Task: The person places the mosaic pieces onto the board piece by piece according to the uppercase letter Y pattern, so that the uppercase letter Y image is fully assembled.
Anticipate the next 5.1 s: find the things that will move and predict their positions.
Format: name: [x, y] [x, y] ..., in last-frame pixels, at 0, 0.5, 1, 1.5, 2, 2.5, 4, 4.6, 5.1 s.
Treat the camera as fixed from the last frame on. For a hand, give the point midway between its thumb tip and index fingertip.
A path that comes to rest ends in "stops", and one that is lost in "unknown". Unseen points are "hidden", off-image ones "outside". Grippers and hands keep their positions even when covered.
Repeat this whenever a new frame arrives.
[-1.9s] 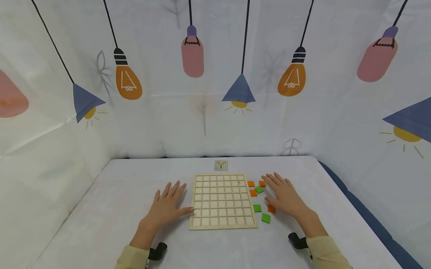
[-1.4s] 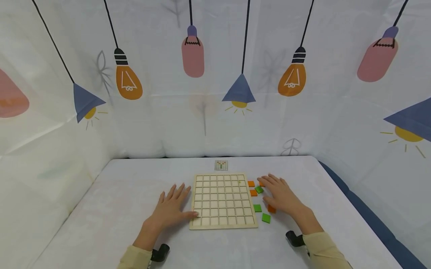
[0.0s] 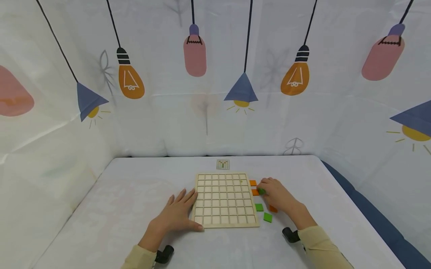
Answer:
green square mosaic tile: [261, 191] [262, 192] [261, 191] [257, 191] [251, 194] [242, 198] [225, 208] stops
right hand: [261, 196] [263, 196] [262, 195] [257, 195] [252, 198] [243, 202] [225, 214] stops

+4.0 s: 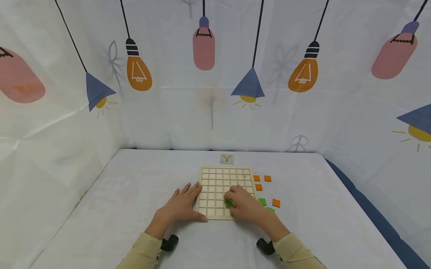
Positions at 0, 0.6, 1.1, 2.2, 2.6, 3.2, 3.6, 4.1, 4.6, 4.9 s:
right hand: [229, 207] [228, 208] [228, 207] [228, 207] [229, 207] [228, 208] [229, 207] [231, 206] [238, 204] [242, 202]

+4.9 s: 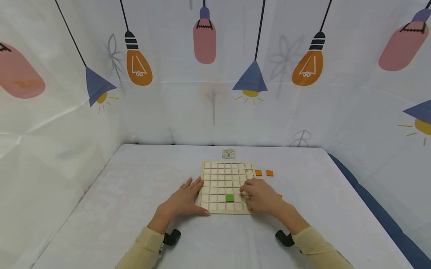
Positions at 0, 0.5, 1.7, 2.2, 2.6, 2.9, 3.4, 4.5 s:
green square mosaic tile: hidden hidden [264, 195] [264, 195] [264, 194] [262, 193] [257, 192] [246, 186]
right hand: [244, 198] [252, 197] [264, 199] [265, 200] [265, 199] [262, 199] [258, 197] [247, 190]

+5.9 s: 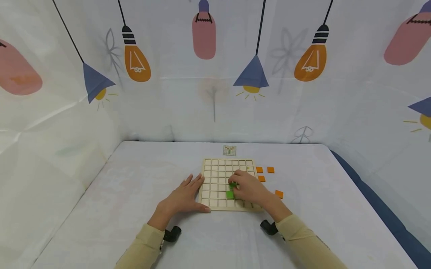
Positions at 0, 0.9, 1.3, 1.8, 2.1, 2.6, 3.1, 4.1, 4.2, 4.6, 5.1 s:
right hand: [232, 189] [229, 189] [228, 189] [229, 189] [229, 189] [234, 188] [240, 190] [253, 195] [255, 195] [262, 199] [267, 205]

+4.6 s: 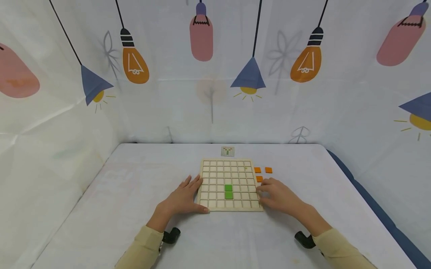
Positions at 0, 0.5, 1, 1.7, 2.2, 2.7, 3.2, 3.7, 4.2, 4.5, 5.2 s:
green square mosaic tile: hidden [271, 200] [271, 201] [272, 201] [272, 200] [268, 199] [265, 196] [261, 194] [254, 191] [252, 189] [243, 181]
right hand: [260, 199] [265, 204] [269, 207] [271, 207] [270, 206] [267, 205] [264, 203] [260, 199] [253, 196] [250, 193] [241, 185]

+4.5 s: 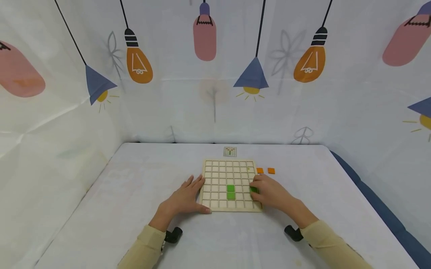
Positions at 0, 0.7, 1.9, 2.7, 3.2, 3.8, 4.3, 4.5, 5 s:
green square mosaic tile: [254, 190] [246, 182] [233, 179] stops
right hand: [252, 194] [243, 186] [231, 184] [229, 184] [228, 184] [229, 184] [233, 185] [236, 186] [240, 188]

